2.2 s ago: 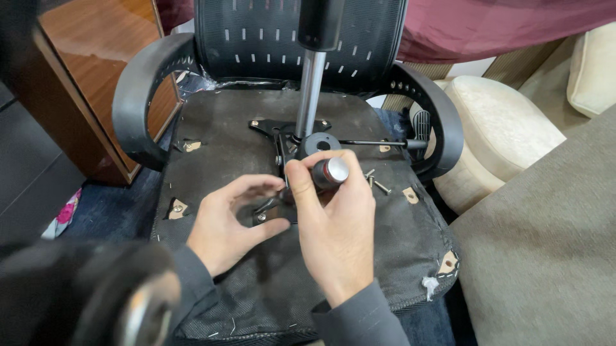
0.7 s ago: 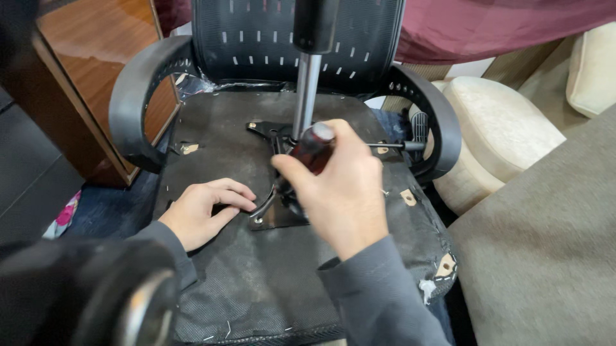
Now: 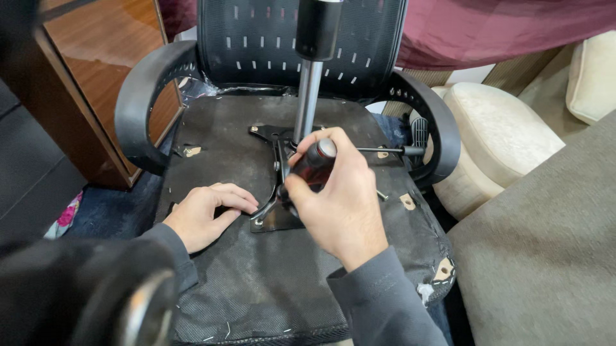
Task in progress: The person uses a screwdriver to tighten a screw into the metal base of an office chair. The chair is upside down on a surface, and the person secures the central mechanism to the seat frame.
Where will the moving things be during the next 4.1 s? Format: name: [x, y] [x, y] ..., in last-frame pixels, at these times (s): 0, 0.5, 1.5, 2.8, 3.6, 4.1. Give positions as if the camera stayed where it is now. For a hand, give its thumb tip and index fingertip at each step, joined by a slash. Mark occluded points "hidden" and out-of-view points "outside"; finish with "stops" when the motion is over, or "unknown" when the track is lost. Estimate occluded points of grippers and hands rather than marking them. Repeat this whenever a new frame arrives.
left hand: [236, 215]/[253, 210] [243, 217]/[252, 212] [246, 220]/[253, 211] stops
right hand: [289, 173]/[303, 152] [291, 166]/[309, 136] [294, 173]/[320, 156] [278, 186]/[291, 172] [281, 177]/[297, 155] [284, 176]/[306, 158]

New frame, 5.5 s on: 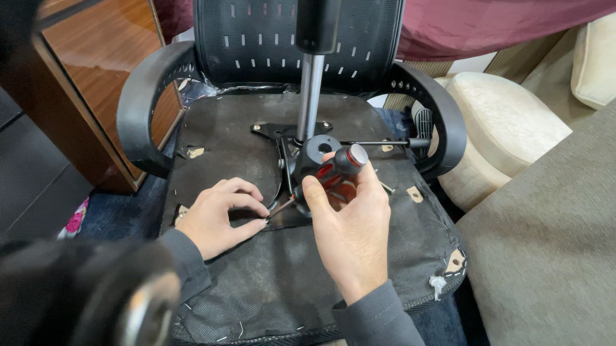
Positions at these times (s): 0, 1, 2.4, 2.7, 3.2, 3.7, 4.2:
red and black screwdriver: [325, 178] [322, 181] [296, 166] [296, 170] [304, 173] [318, 173] [312, 175]
right hand: [309, 179]/[326, 160] [305, 187]/[318, 169] [280, 180]/[293, 163] [271, 175]/[292, 160] [280, 178]/[300, 160] [300, 169]/[327, 146] [293, 176]/[314, 157]

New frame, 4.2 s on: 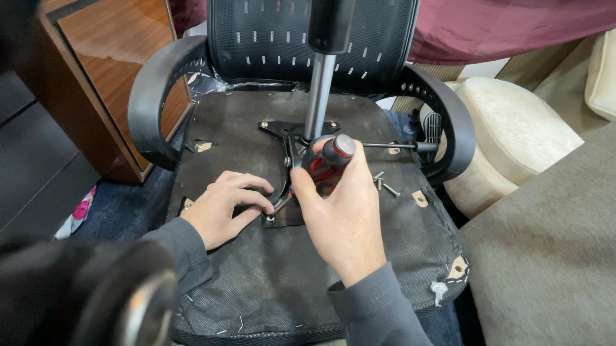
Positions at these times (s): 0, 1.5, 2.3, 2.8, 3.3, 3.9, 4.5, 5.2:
right hand: [298, 174]/[321, 155] [296, 170]/[318, 139] [308, 173]/[334, 145] [289, 164]/[325, 141] [296, 171]/[315, 154] [300, 172]/[321, 151] [300, 170]/[325, 145] [298, 166]/[322, 152]

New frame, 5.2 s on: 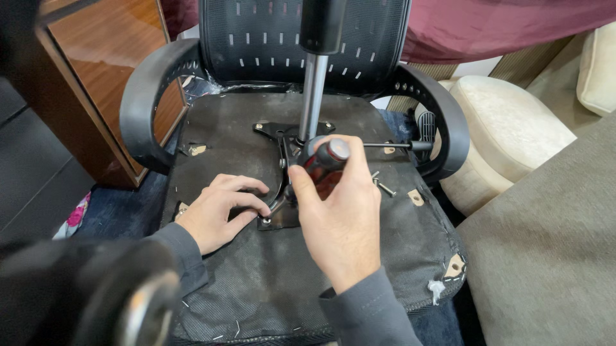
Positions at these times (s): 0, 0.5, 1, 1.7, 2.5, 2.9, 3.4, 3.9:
small silver screw: [267, 220] [266, 221] [267, 221] [270, 220] [272, 221] [273, 221] [273, 222] [279, 223]
right hand: [293, 169]/[317, 154] [291, 173]/[308, 133] [297, 166]/[325, 150] [306, 175]/[330, 149] [304, 168]/[322, 144] [298, 168]/[323, 155] [302, 171]/[325, 144] [290, 159]/[312, 127]

